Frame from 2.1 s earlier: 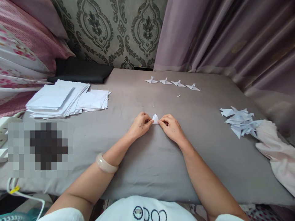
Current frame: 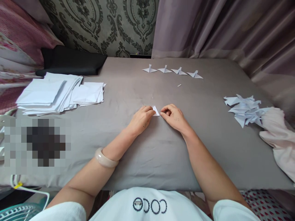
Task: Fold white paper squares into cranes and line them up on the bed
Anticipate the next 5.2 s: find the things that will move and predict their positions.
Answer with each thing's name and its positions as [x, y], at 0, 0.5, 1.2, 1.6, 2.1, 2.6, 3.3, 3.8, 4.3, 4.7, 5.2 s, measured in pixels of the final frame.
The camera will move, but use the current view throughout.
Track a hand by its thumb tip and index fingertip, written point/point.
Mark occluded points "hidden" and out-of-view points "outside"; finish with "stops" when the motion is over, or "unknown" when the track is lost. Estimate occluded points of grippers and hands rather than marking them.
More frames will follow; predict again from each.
left hand: [154, 114]/[157, 115] [151, 114]/[150, 110] [149, 117]/[152, 112] [153, 117]/[153, 114] [154, 117]/[155, 115] [154, 114]/[152, 116] [149, 118]/[155, 112] [153, 117]/[155, 115] [155, 115]/[155, 116] [155, 115]/[156, 116] [155, 115]/[157, 117]
right hand: [162, 113]/[162, 113] [158, 114]/[159, 114] [160, 117]/[156, 114] [157, 120]/[158, 118] [156, 119]/[156, 115] [158, 116]/[156, 115] [164, 116]/[159, 112] [160, 117]/[157, 118] [161, 117]/[158, 115] [160, 117]/[157, 116] [157, 112]/[156, 116]

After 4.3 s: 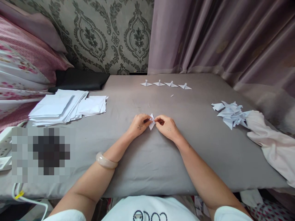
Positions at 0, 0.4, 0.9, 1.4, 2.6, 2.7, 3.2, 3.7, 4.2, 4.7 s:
right hand: [157, 123]/[154, 121] [156, 123]/[154, 122] [153, 118]/[152, 122] [154, 118]/[153, 122] [153, 120]/[154, 123] stops

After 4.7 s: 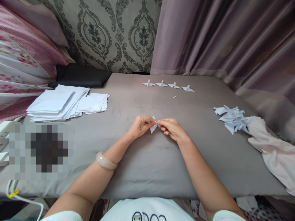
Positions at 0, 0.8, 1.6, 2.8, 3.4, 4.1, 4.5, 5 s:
white paper crane: [154, 125] [154, 125] [154, 124] [154, 124] [155, 122] [155, 122] [150, 118] [152, 118]
left hand: [157, 123]/[158, 124] [156, 122]/[157, 122] [157, 122]/[158, 123] [158, 121]/[157, 122] [156, 122]/[156, 121] [155, 122]/[156, 123] [149, 119]/[147, 119] [147, 120]/[150, 117]

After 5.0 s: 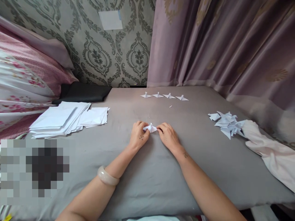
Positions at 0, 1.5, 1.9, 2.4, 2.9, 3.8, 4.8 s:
white paper crane: [151, 128] [153, 134] [152, 133] [152, 134] [152, 133] [153, 134] [135, 121]
left hand: [146, 130]/[148, 127] [152, 133]/[153, 132] [151, 133]/[153, 133] [151, 132]/[154, 134] [152, 132]/[155, 133] [153, 132]/[155, 133] [132, 123]/[132, 124]
right hand: [159, 129]/[156, 130] [157, 134]/[155, 134] [156, 133]/[153, 132] [153, 130]/[154, 135] [153, 131]/[156, 134] [155, 130]/[157, 133] [158, 126]/[158, 129]

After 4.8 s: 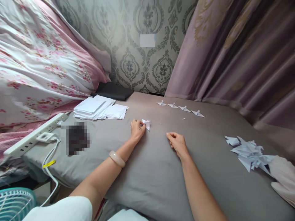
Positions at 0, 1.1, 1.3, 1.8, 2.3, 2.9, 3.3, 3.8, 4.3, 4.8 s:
white paper crane: [147, 124] [152, 102] stops
creased white paper sheets: hidden hidden hidden hidden hidden hidden hidden [116, 110] [106, 104] [102, 103]
left hand: [144, 125]/[144, 125] [151, 102]/[149, 104] [151, 102]/[149, 104] [149, 110]/[147, 109] [142, 134]/[144, 131] [134, 126]/[134, 128] [122, 114]/[118, 106] [120, 115]/[116, 109] [104, 107]/[106, 108] [98, 106]/[101, 107]
right hand: [166, 133]/[167, 136] [167, 132]/[166, 136] [168, 132]/[166, 136] [167, 134]/[166, 135] [165, 137]/[164, 130] [163, 135]/[163, 130] [163, 135]/[164, 130] [163, 135]/[164, 130] [136, 120]/[135, 121] [114, 118]/[120, 112]

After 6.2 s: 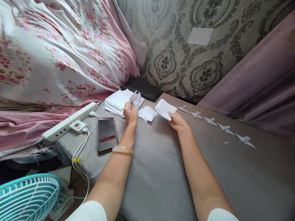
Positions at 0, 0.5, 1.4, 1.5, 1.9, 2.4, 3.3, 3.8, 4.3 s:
small stack of white paper squares: [165, 109] [163, 94] [149, 115] [147, 116] [151, 114] [151, 115] [146, 113] stops
creased white paper sheets: [135, 100] [146, 100] hidden hidden hidden hidden hidden hidden hidden
single white paper square: hidden hidden [151, 112] [154, 109] [165, 112] [168, 111] [168, 120] [189, 153] [197, 164]
left hand: [132, 102]/[133, 102] [142, 105]/[143, 100] [138, 110]/[140, 106] [137, 109]/[139, 106] [152, 121]/[147, 114] [144, 113]/[145, 114] [164, 113]/[170, 118] [192, 153]/[188, 149] [189, 160]/[190, 142]
right hand: [167, 112]/[168, 111] [163, 99]/[166, 100] [158, 114]/[158, 114] [161, 112]/[162, 111] [170, 113]/[172, 113] [174, 112]/[175, 112] [170, 119]/[170, 119] [198, 154]/[196, 150] [210, 173]/[202, 164]

